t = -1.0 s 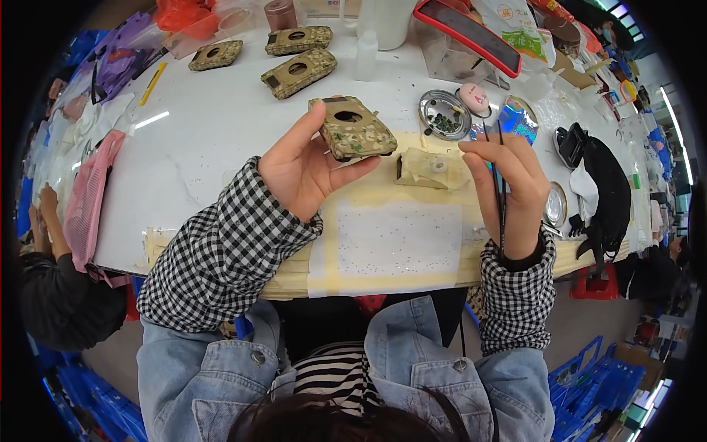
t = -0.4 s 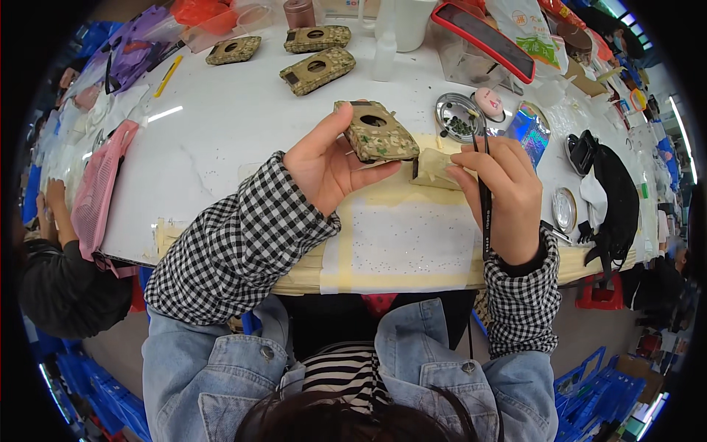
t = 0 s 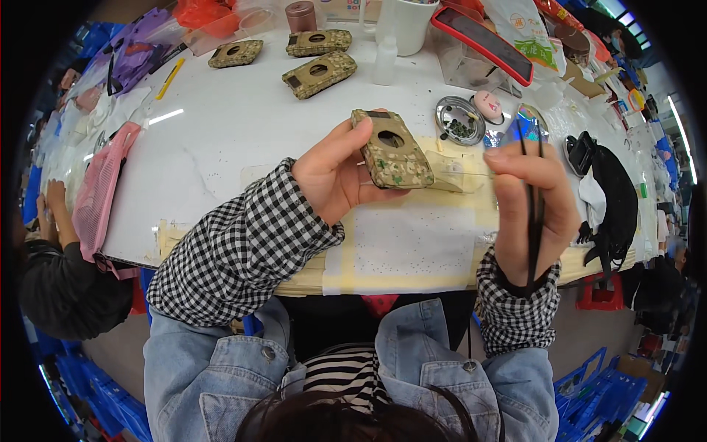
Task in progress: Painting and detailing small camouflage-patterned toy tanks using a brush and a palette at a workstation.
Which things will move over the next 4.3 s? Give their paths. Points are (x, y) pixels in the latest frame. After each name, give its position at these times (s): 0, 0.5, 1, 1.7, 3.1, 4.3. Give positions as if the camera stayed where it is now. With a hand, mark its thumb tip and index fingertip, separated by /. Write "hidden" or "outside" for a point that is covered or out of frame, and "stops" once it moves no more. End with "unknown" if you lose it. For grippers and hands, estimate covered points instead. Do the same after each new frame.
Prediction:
black tweezers: (534, 199) (489, 198) (485, 196) (528, 201) (533, 221) (461, 278)
thin applicator stick: (477, 173) (429, 171) (426, 173) (465, 166) stops
left hand: (364, 117)/(392, 122) (377, 124)/(401, 129) (376, 126)/(399, 128) (370, 121)/(393, 124) (350, 115)/(381, 121) (355, 108)/(389, 120)
right hand: (485, 174)/(497, 160) (440, 170)/(451, 164) (439, 171)/(448, 164) (501, 162)/(510, 160) (509, 193)/(534, 187) (427, 281)/(431, 267)

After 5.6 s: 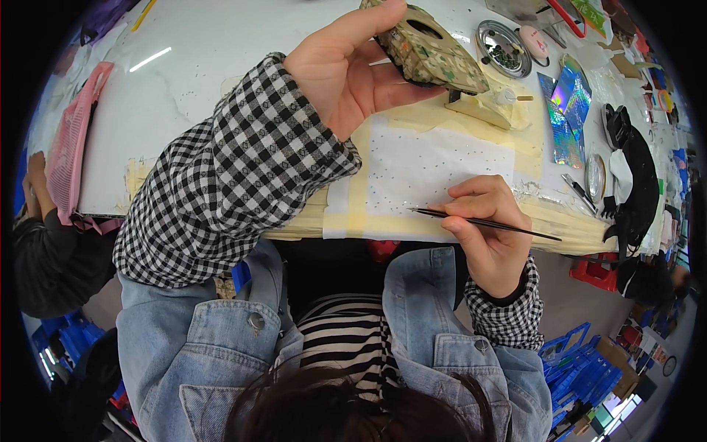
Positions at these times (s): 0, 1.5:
black tweezers: (486, 223) (570, 138)
left hand: outside/(435, 25) (413, 22)/(409, 11)
right hand: (442, 223)/(451, 208) (523, 108)/(528, 101)

